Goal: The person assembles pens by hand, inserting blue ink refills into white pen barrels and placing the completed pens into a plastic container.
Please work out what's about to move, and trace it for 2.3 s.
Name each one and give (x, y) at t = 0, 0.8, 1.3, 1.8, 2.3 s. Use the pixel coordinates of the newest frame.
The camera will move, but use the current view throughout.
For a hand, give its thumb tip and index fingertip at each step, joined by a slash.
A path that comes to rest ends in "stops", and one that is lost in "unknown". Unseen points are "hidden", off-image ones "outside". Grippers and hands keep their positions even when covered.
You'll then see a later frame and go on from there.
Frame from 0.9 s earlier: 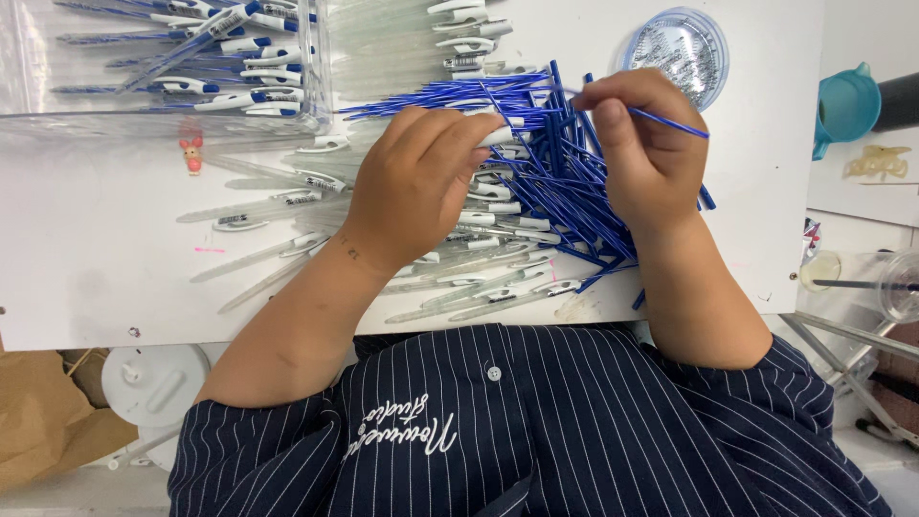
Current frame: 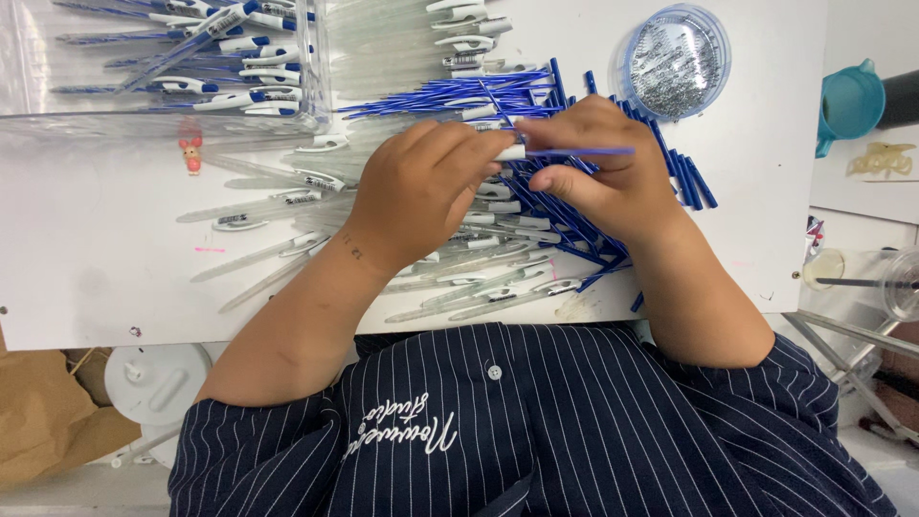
white and clear pen barrel: (503, 152) (492, 133) (495, 122) (502, 132) (515, 156)
short blue pen plunger: (592, 86) (593, 89) (579, 74) (547, 122) hidden
left hand: (491, 158)/(510, 137) (485, 150)/(482, 123) (476, 146)/(484, 117) (479, 153)/(489, 124) (491, 172)/(511, 141)
right hand: (525, 178)/(522, 124) (591, 104)/(594, 93) (601, 86)/(594, 78) (573, 113)/(564, 115) (535, 146)/(525, 133)

